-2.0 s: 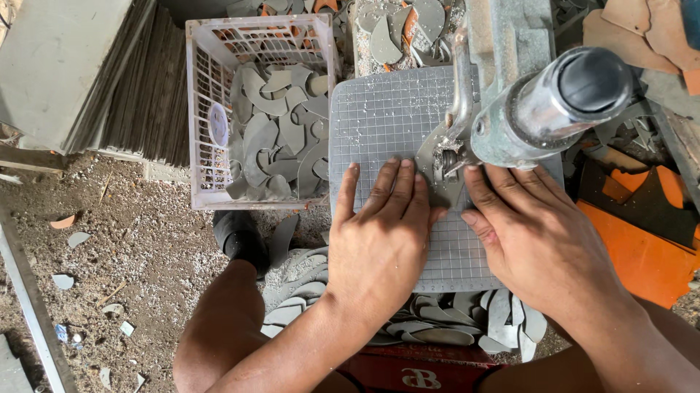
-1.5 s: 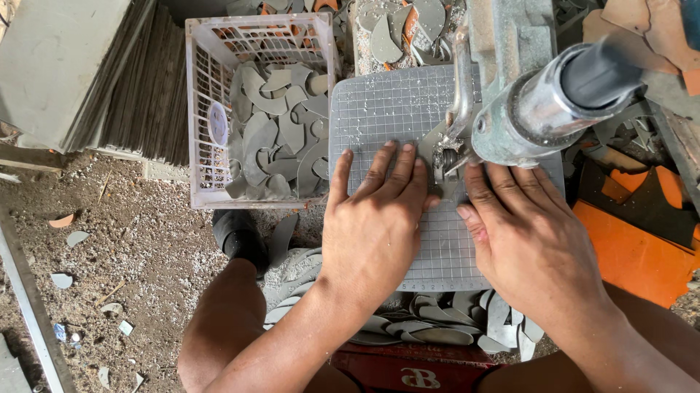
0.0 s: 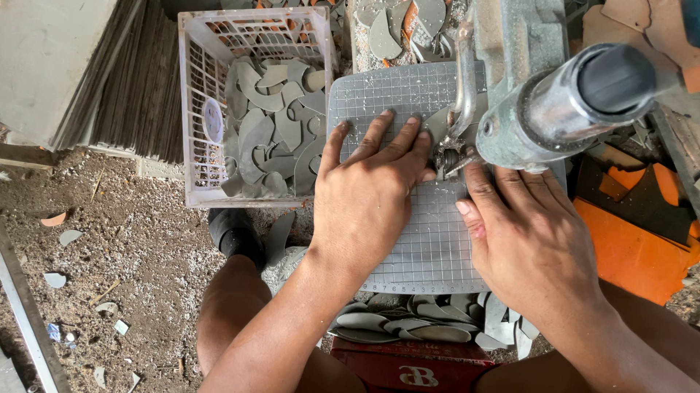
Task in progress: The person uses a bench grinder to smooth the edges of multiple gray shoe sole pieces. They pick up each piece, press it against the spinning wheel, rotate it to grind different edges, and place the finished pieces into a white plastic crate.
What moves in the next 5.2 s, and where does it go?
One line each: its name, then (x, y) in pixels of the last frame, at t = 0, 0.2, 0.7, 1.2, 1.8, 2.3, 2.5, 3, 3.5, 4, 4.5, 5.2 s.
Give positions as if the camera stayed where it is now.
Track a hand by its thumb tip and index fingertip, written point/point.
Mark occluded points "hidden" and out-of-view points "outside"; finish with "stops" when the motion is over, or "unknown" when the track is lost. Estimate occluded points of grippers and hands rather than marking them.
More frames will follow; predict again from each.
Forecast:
gray crescent-shaped sole piece: (436, 123) (437, 106) (342, 57) (275, 127) stops
gray wavy sole piece: hidden hidden hidden hidden (389, 305) (578, 295) (550, 280) (448, 225) (436, 199) (434, 196) (440, 194) (447, 188)
left hand: (426, 170)/(424, 137) (413, 150)/(432, 121) (302, 70)/(266, 72) (185, 172)/(182, 168) (195, 199)/(183, 192) (211, 201)/(192, 192) (243, 199)/(230, 189) (413, 281)/(394, 245) (399, 224)/(387, 165) (398, 216)/(387, 158) (406, 219)/(383, 163) (418, 218)/(389, 161)
right hand: (464, 207)/(474, 164) (466, 196)/(477, 158) (580, 126)/(600, 106) (391, 279)/(383, 256) (386, 297)/(382, 288) (512, 280)/(521, 266) (528, 289)/(527, 258) (514, 231)/(501, 202) (490, 243)/(487, 221) (491, 233)/(485, 215) (503, 217)/(495, 202) (504, 200)/(510, 176)

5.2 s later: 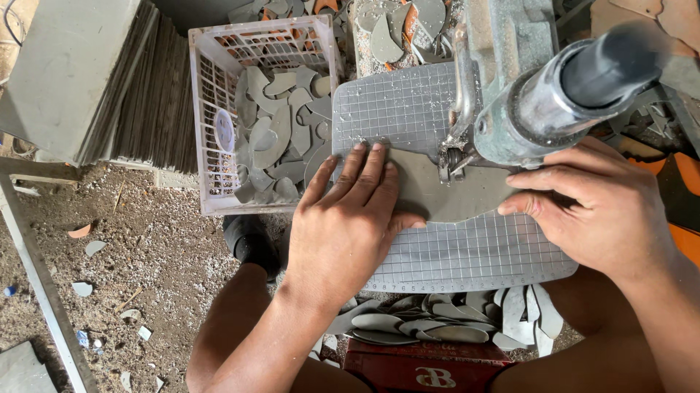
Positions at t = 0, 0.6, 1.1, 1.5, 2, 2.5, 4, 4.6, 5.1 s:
gray wavy sole piece: (451, 192) (456, 189) (460, 188) (458, 189) (442, 199) (444, 194) (437, 157) (432, 155) (428, 151)
left hand: (420, 225)/(389, 168) (439, 223)/(397, 175) (453, 218)/(408, 180) (466, 210)/(422, 176) (398, 248)/(398, 214) (415, 250)/(402, 223) (487, 233)/(447, 230) (432, 269)/(413, 191) (442, 259)/(416, 189)
right hand: (512, 202)/(517, 178) (523, 165)/(523, 150) (533, 125)/(548, 122) (546, 96)/(559, 102) (478, 231)/(488, 195) (473, 231)/(485, 188) (491, 182)/(488, 152) (453, 238)/(484, 221) (466, 223)/(489, 215)

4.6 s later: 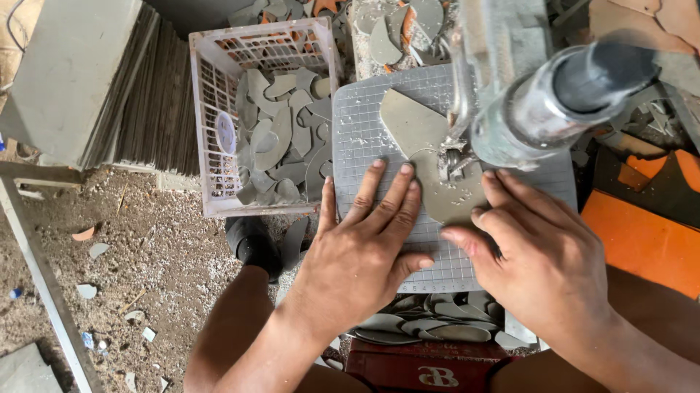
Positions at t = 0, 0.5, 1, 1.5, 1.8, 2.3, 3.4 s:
gray wavy sole piece: (430, 151) (426, 147) (421, 143) (417, 138) (415, 136) (412, 129) (416, 112)
left hand: (431, 264)/(411, 187) (440, 254)/(415, 185) (441, 250)/(415, 184) (440, 244)/(412, 179) (443, 238)/(412, 176) (449, 231)/(411, 174) (390, 169)/(359, 112)
right hand: (451, 233)/(482, 216) (465, 219)/(488, 210) (475, 206)/(489, 192) (472, 196)/(489, 190) (476, 189)/(492, 181) (480, 174)/(485, 167) (509, 135)/(514, 121)

